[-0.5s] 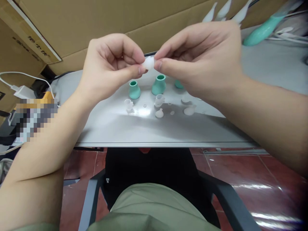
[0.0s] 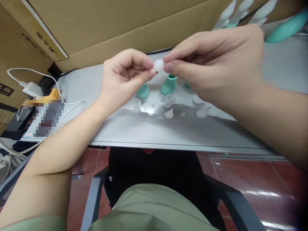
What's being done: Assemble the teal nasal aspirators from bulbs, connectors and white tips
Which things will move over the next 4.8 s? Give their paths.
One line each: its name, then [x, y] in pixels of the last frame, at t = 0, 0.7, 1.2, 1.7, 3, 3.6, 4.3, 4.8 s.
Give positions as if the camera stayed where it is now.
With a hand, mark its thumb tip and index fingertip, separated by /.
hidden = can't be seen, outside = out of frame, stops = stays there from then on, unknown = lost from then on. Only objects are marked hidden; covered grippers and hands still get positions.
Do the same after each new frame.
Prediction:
white nozzle tip: [158, 65] [155, 69] [155, 75] [156, 80] [152, 79] [137, 118] stops
clear plastic connector: [138, 105] [138, 105] [138, 105] [138, 105] [138, 105] [138, 103] [138, 102] [148, 87]
tiny clear ring: [153, 105] [153, 105] [153, 105] [153, 105] [153, 105] [152, 105] [151, 104] [155, 82]
left hand: [155, 65]/[146, 71] [152, 70]/[145, 74] [143, 85]/[148, 80] [147, 88]/[152, 85] [147, 81]/[148, 83] [133, 115]/[135, 123] [135, 104]/[133, 110] [153, 90]/[142, 92]
right hand: [164, 66]/[161, 59] [154, 75]/[164, 64] [152, 76]/[163, 72] [151, 86]/[157, 74] [147, 78]/[151, 80] [154, 103]/[158, 110] [157, 99]/[159, 109] [153, 82]/[152, 84]

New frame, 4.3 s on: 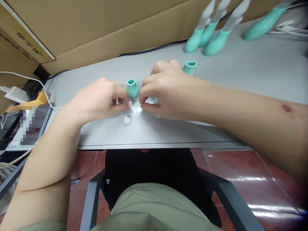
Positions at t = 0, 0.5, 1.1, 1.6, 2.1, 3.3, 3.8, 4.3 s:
clear plastic connector: [128, 103] [135, 87] [137, 86] [138, 87] [139, 83] [146, 79] [151, 55] [151, 57]
tiny clear ring: [141, 104] [140, 83] hidden hidden hidden hidden hidden hidden
left hand: [125, 105]/[123, 111] [139, 91]/[130, 92] [136, 86]/[132, 93] [135, 85]/[134, 93] [142, 81]/[132, 87] [142, 75]/[140, 82] [142, 84]/[133, 55] [143, 94]/[142, 88]
right hand: [146, 99]/[149, 108] [139, 82]/[139, 84] [144, 79]/[139, 85] [140, 83]/[142, 88] [141, 81]/[145, 81] [144, 82]/[144, 82] [147, 70]/[150, 67] [145, 65]/[151, 55]

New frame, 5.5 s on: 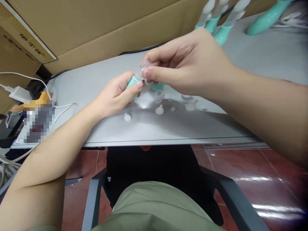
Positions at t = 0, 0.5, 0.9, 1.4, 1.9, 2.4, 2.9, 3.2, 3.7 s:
teal bulb: [132, 86] [132, 88] [130, 87] [124, 84] [129, 89] [125, 86] [125, 87] [126, 88] [123, 82]
white nozzle tip: [128, 117] [128, 117] [128, 117] [132, 100] [138, 79] [145, 68] [145, 73] [144, 75] [142, 65]
clear plastic connector: [143, 70] [142, 73] [141, 76] [132, 65] [134, 71] [137, 77] [137, 80] [137, 81] [134, 74]
left hand: [152, 81]/[136, 93] [155, 85]/[135, 97] [154, 82]/[134, 94] [139, 64]/[131, 76] [145, 82]/[138, 85] [146, 83]/[141, 83] [142, 86]/[136, 90] [144, 86]/[136, 92] [142, 79]/[138, 78]

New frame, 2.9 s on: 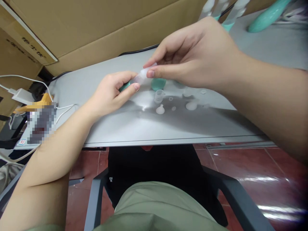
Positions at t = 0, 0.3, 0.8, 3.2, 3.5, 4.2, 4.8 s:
teal bulb: [125, 87] [126, 88] [123, 82] [123, 77] stops
white nozzle tip: [145, 73] [144, 75] [141, 65] [116, 55] stops
clear plastic connector: [137, 80] [137, 81] [134, 74] [120, 63] stops
white nozzle tip: [160, 110] [160, 110] [160, 110] [156, 110] [157, 107] [155, 82] [155, 82]
tiny translucent valve: [173, 108] [173, 108] [173, 108] hidden hidden [168, 76] hidden
left hand: [142, 86]/[136, 90] [144, 85]/[136, 92] [142, 79]/[137, 78] [149, 110]/[153, 113] [150, 109]/[154, 110] [160, 94]/[141, 92] [156, 90]/[150, 79]
right hand: [143, 75]/[146, 75] [140, 77]/[143, 75] [140, 72]/[137, 68] unknown

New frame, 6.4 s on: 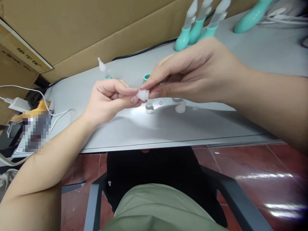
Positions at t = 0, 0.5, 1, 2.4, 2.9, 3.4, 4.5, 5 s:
white nozzle tip: [143, 95] [143, 95] [143, 95] [138, 113] [139, 117] stops
clear plastic connector: [149, 104] [149, 104] [149, 104] [149, 104] [149, 104] [144, 95] [144, 91] [145, 92]
tiny clear ring: [161, 103] [161, 103] [161, 103] [161, 103] [158, 100] [155, 97] hidden hidden
left hand: [142, 105]/[135, 96] [139, 103]/[134, 94] [137, 106]/[134, 95] [132, 111]/[139, 115] [135, 104]/[150, 104] [139, 100]/[138, 98] [195, 103]/[177, 78] [141, 100]/[131, 95]
right hand: [137, 99]/[142, 96] [142, 99]/[147, 97] [146, 95]/[141, 91] unknown

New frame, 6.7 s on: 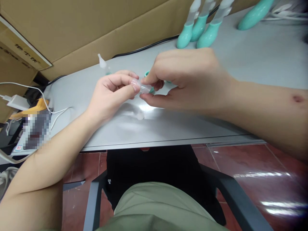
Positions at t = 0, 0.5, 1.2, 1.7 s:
clear plastic connector: [141, 87] [139, 87] [145, 82] [154, 58]
left hand: [140, 84]/[138, 90] [138, 85]/[136, 90] [144, 86]/[139, 86] [143, 95]/[137, 82]
right hand: [145, 91]/[154, 90] [139, 94]/[152, 90] [142, 86]/[144, 82] [154, 71]/[153, 65]

